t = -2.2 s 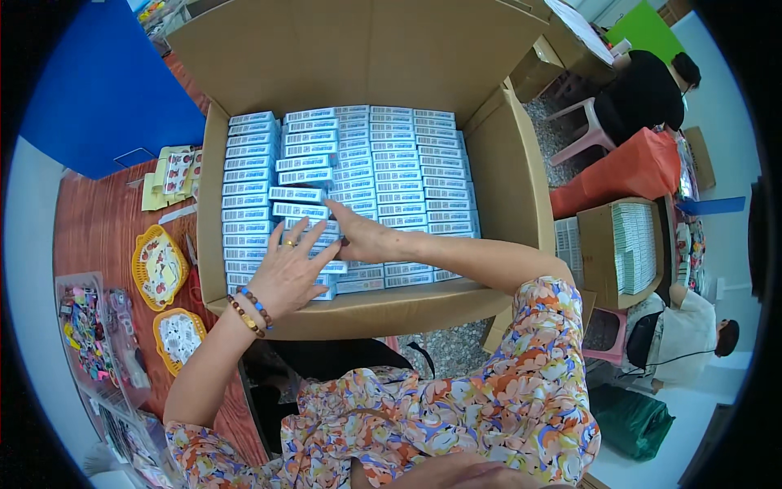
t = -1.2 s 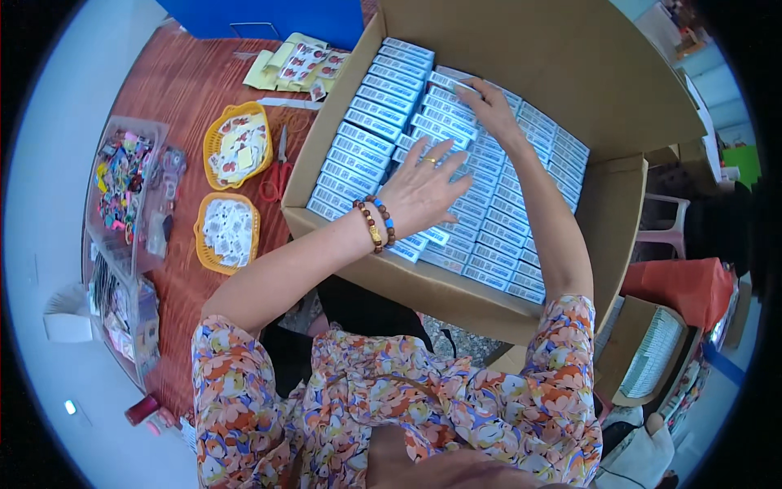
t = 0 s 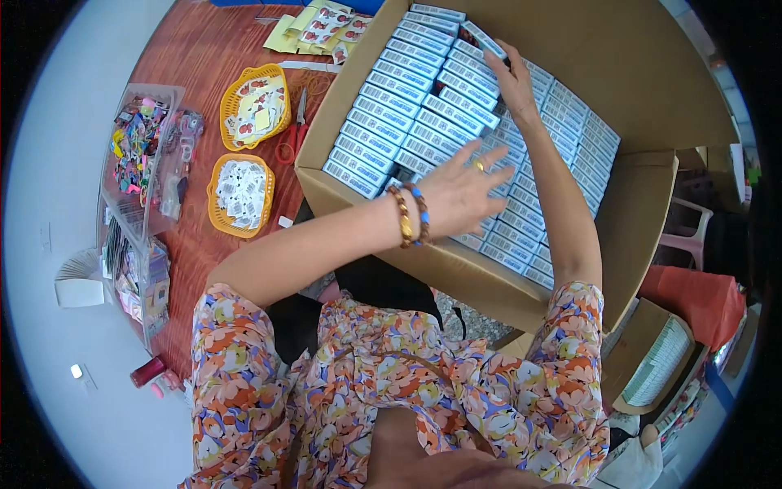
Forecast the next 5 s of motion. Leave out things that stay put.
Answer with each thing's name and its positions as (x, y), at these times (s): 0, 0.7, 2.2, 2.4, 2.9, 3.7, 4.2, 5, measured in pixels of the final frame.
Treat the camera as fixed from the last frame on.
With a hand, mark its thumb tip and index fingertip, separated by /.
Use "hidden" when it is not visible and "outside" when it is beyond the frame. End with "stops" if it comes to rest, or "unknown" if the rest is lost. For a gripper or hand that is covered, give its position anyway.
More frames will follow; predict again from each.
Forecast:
bunch of three small blue-and-white boxes: hidden hidden (219, 388) (225, 391) (223, 313) (210, 293) (498, 48) (539, 116)
small blue-and-white box: (484, 40) (431, 13) (431, 13) (431, 13) (431, 13) (431, 13) (431, 13) hidden
left hand: (477, 215)/(496, 198) (475, 201)/(491, 157) (233, 388)/(219, 406) (239, 391)/(222, 406) (239, 327)/(206, 340) (205, 307)/(208, 291) (345, 132)/(338, 93) (429, 33)/(435, 30)
right hand: (487, 54)/(494, 42) (475, 55)/(475, 54) (199, 193)/(184, 196) (208, 303)/(200, 305) (219, 319)/(201, 287) (224, 310)/(195, 272) (508, 80)/(520, 12) (545, 140)/(548, 94)

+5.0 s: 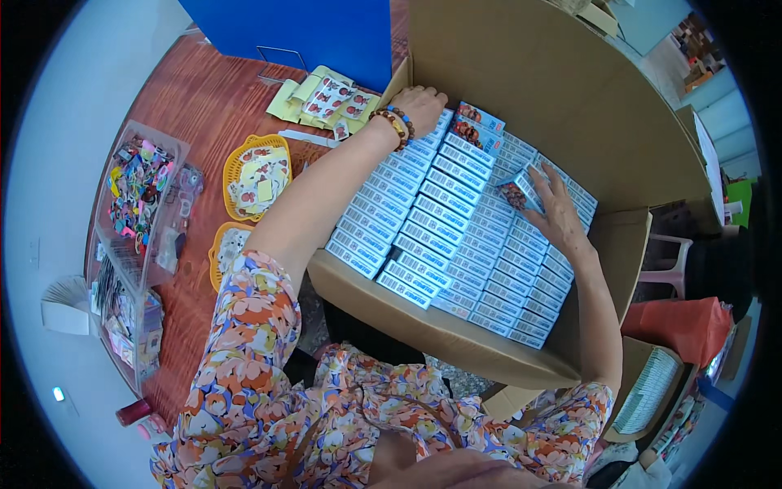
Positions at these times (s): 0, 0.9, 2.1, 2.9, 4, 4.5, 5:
bunch of three small blue-and-white boxes: (525, 189) (448, 83) (524, 155) (538, 158) stops
small blue-and-white box: (480, 120) (480, 120) (480, 120) (437, 94) (448, 96) stops
right hand: (530, 214)/(535, 171) (449, 106)/(474, 65) (530, 177)/(546, 152) (455, 108)/(458, 85) (468, 109)/(475, 101) (465, 102)/(471, 101) (461, 98)/(467, 107)

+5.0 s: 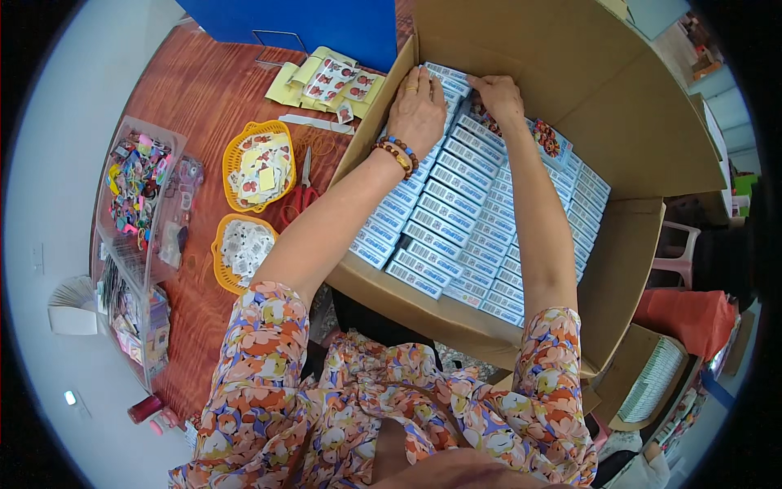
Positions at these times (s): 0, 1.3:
right hand: (467, 76)/(473, 86) (474, 91)/(466, 77)

